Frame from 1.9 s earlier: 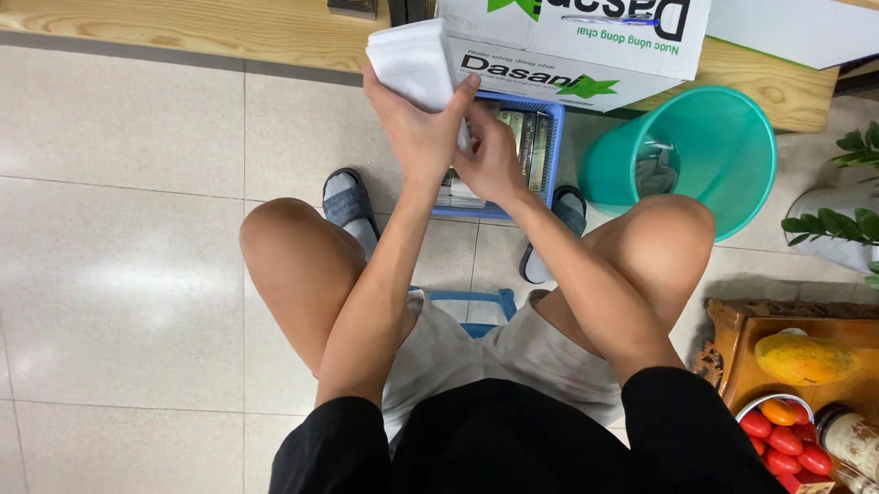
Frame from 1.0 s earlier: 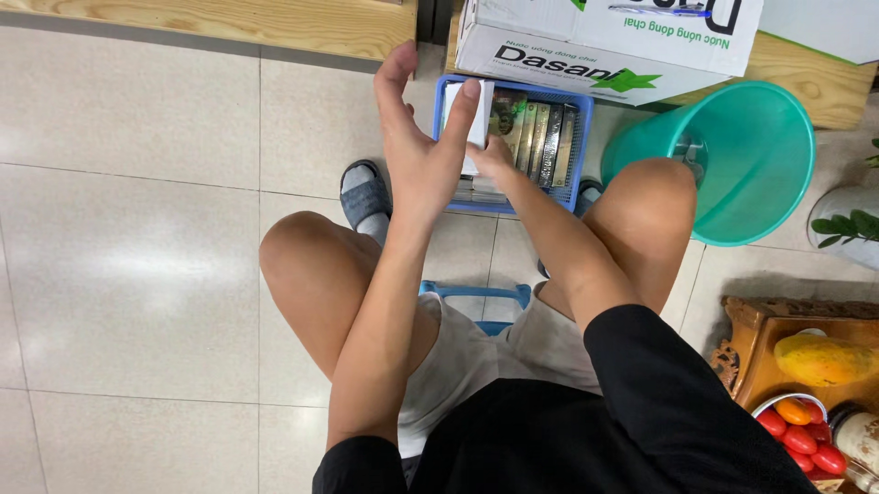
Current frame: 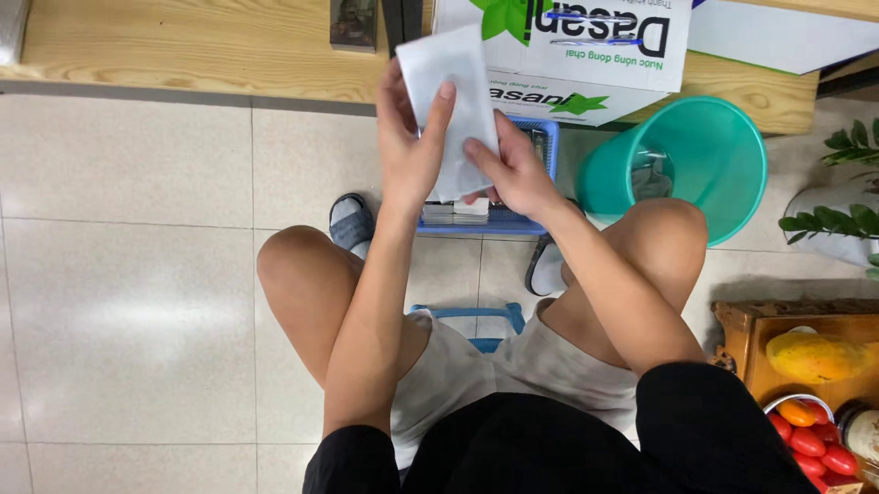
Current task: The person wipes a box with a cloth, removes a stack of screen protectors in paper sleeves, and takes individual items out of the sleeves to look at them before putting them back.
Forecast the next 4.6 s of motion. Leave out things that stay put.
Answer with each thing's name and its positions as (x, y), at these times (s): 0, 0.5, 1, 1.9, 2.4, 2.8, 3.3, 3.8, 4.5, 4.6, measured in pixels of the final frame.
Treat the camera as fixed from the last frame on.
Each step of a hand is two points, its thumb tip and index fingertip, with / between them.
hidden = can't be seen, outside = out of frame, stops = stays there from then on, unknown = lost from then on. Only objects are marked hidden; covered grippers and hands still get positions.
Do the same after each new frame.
white paper sleeve: (450, 113) (489, 131) (504, 138) (520, 183) (522, 179) (525, 174) (524, 175) (527, 178) (538, 211) (530, 197)
black screen protector with gorilla print: hidden hidden hidden hidden hidden (559, 154) (570, 133) (591, 120) (685, 116) (717, 96)
left hand: (440, 87)/(395, 58) (497, 84)/(519, 93) (530, 86)/(531, 103) (546, 172)/(530, 177) (542, 174)/(533, 169) (541, 171)/(532, 171) (542, 180)/(524, 175) (544, 180)/(524, 182) (554, 223)/(549, 213) (550, 209)/(551, 203)
right hand: (471, 138)/(467, 110) (482, 209)/(501, 163) (504, 202)/(521, 180) (566, 136)/(563, 142) (572, 141)/(570, 137) (565, 167)/(563, 159) (573, 145)/(578, 149) (621, 110)/(617, 109) (708, 162)/(640, 84) (767, 125)/(691, 44)

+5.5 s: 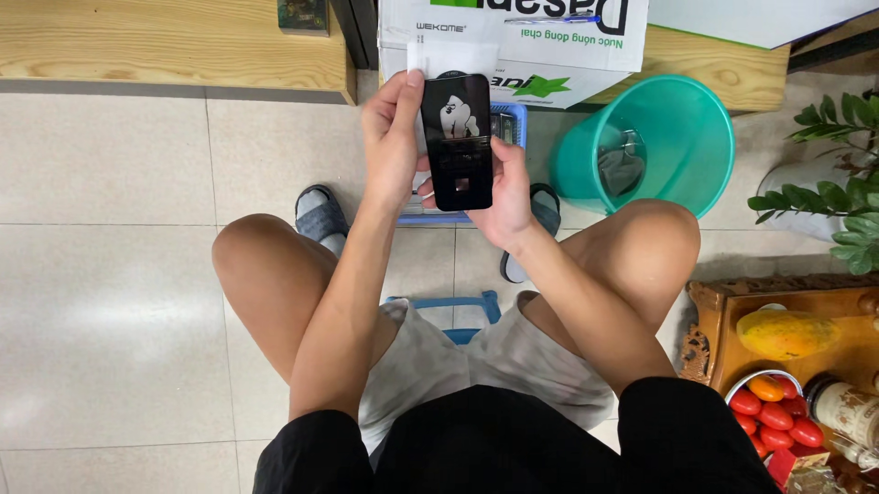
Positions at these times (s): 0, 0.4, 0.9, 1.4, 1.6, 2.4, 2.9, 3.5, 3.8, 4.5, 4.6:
white paper sleeve: (442, 58) (441, 65) (424, 68) (419, 69) (419, 69) (421, 67) (418, 67) (459, 122) (442, 129) (433, 143) (430, 143)
black screen protector with gorilla print: (457, 141) (445, 147) (463, 128) (458, 127) (460, 127) (462, 126) (460, 127) (482, 95) (469, 97) (461, 98) (461, 98)
left hand: (417, 74)/(428, 110) (438, 85)/(433, 97) (421, 73)/(434, 99) (416, 69)/(435, 89) (419, 70)/(436, 89) (424, 74)/(439, 98) (420, 71)/(439, 92) (446, 92)/(459, 87) (446, 88)/(454, 86) (440, 82)/(446, 65) (438, 83)/(444, 65)
right hand: (492, 138)/(430, 149) (478, 143)/(431, 153) (501, 124)/(437, 131) (497, 125)/(433, 127) (497, 126)/(432, 128) (498, 128)/(435, 130) (498, 126)/(434, 127) (470, 125)/(497, 82) (488, 120)/(498, 83) stops

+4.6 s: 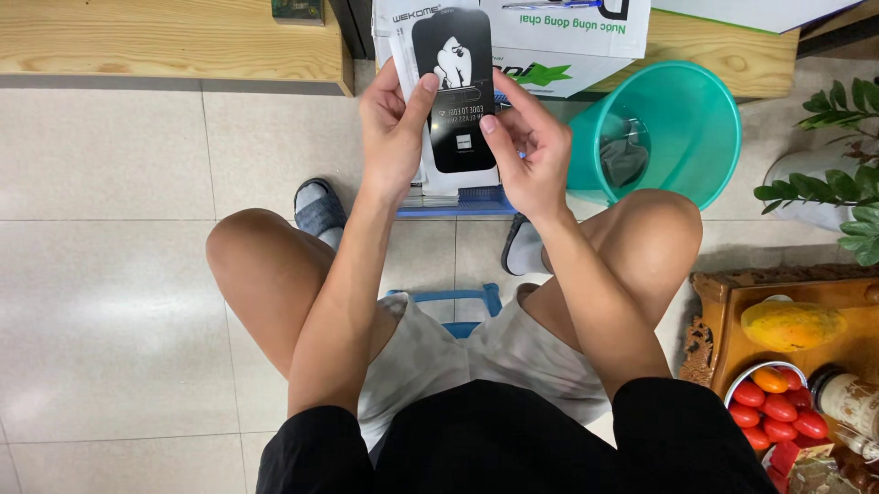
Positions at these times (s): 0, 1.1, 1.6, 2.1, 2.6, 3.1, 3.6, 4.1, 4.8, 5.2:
white paper sleeve: (426, 137) (425, 138) (423, 137) (424, 108) (444, 116) (467, 155) (479, 174) (478, 178) (477, 179) (491, 190)
black screen protector with gorilla print: (457, 91) (456, 92) (454, 93) (461, 94) (540, 78) (630, 57) (591, 62) (584, 63) (577, 65) (541, 86)
left hand: (433, 75)/(439, 56) (433, 77)/(438, 66) (433, 76)/(439, 63) (439, 81)/(439, 66) (421, 72)/(434, 90) (475, 109)/(483, 111) (502, 137)/(476, 161) (505, 146)/(486, 166) (506, 146)/(484, 166) (516, 159)/(502, 177)
right hand: (486, 118)/(496, 74) (485, 120)/(496, 78) (483, 121)/(493, 79) (486, 119)/(496, 81) (532, 117)/(540, 67) (689, 78)/(632, 18) (643, 70)/(580, 42) (636, 69)/(573, 45) (624, 69)/(561, 49) (592, 81)/(539, 56)

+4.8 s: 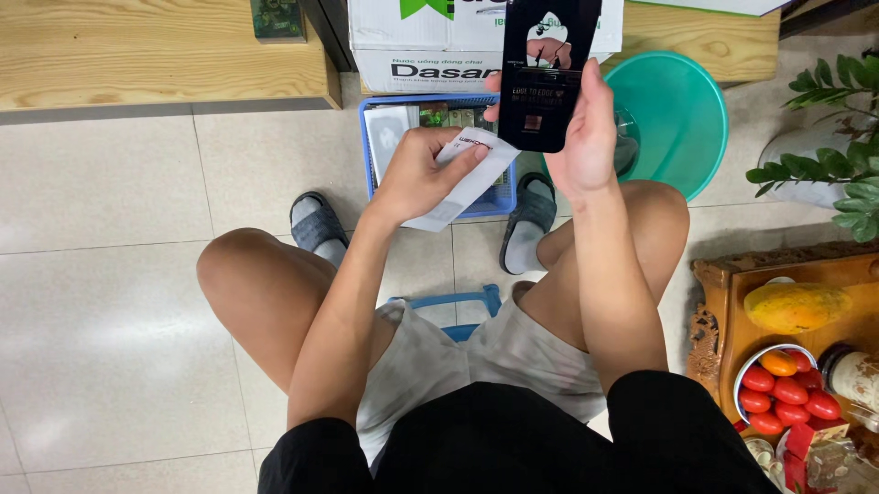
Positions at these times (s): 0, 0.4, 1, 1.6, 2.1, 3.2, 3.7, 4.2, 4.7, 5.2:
white paper sleeve: (460, 181) (474, 192) (459, 190) (420, 178) (435, 152) (413, 133) (479, 160) (460, 142) stops
black screen protector with gorilla print: (547, 63) (514, 86) (499, 108) hidden hidden hidden hidden hidden hidden hidden
left hand: (485, 147)/(466, 168) (498, 158)/(485, 178) (489, 146)/(485, 166) (463, 123)/(472, 129) (469, 134)/(468, 115) (385, 90)/(355, 71) (395, 95)/(396, 89) (381, 92)/(387, 87) (380, 94)/(388, 92) (380, 90)/(383, 83)
right hand: (592, 63)/(530, 48) (562, 78)/(509, 56) (594, 68)/(522, 55) (469, 128)/(471, 116) (491, 111)/(498, 97) (465, 137)/(461, 130) (504, 170)/(503, 169) (473, 154)/(476, 148) (418, 168)/(414, 166) (399, 154)/(404, 146)

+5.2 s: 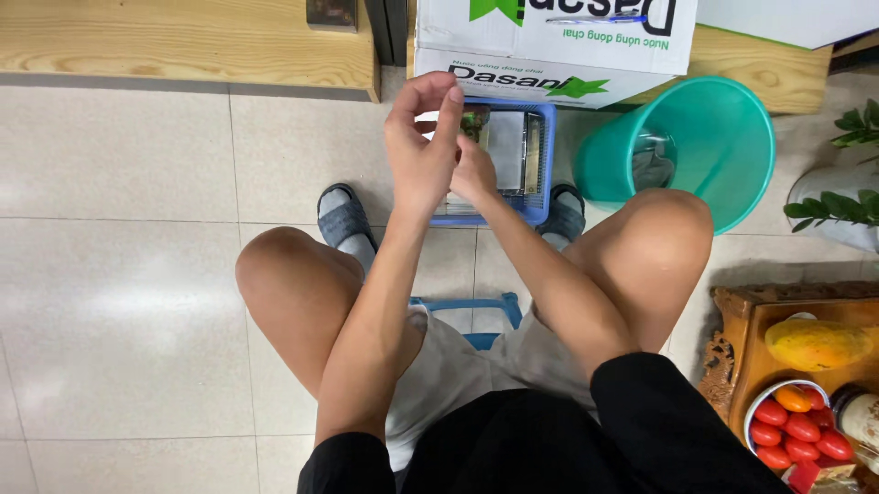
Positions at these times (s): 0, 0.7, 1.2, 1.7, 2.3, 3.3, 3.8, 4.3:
white paper sleeve: hidden (451, 98) (496, 111) (528, 123) (521, 126) (488, 113) (485, 90) (477, 82)
black screen protector with gorilla print: hidden hidden hidden hidden (585, 97) (595, 110) (528, 119) (518, 117)
left hand: (457, 95)/(458, 89) (475, 81)/(416, 60) (530, 127)/(466, 67) (507, 159)/(518, 86) (504, 161)/(509, 90) (488, 101)/(482, 111) (495, 94)/(501, 121) (488, 90)/(496, 110)
right hand: (445, 158)/(449, 149) (476, 196)/(482, 151) (521, 183)/(526, 167) (570, 124)/(570, 106) (631, 95)/(628, 101) (649, 104)/(583, 93) (568, 117)/(516, 109) (559, 120)/(499, 108)

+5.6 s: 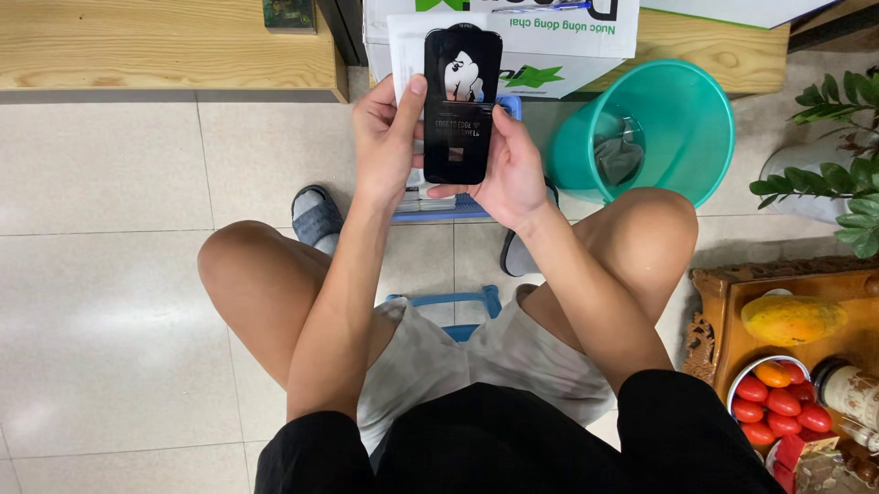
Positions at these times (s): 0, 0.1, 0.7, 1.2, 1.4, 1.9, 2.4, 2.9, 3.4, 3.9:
white paper sleeve: (409, 71) (409, 71) (408, 70) (408, 71) (407, 80) (437, 90) (411, 87) (405, 81) (403, 76) (411, 80)
black screen protector with gorilla print: (460, 106) (460, 105) (460, 105) (460, 105) (467, 95) (465, 87) (442, 87) (442, 88) (443, 87) (455, 88)
left hand: (421, 78)/(431, 102) (419, 78)/(429, 104) (419, 78)/(423, 107) (420, 80)/(427, 105) (404, 74)/(417, 96) (448, 94)/(465, 95) (413, 79)/(432, 73) (413, 78)/(431, 79) (413, 80)/(427, 96) (425, 86)/(433, 96)
right hand: (495, 109)/(443, 100) (494, 110)/(442, 101) (492, 116)/(435, 115) (494, 115)/(436, 112) (502, 108)/(438, 112) (454, 125)/(491, 75) (482, 111)/(480, 85) (478, 116)/(482, 88) (479, 118)/(482, 93) (487, 111)/(487, 87)

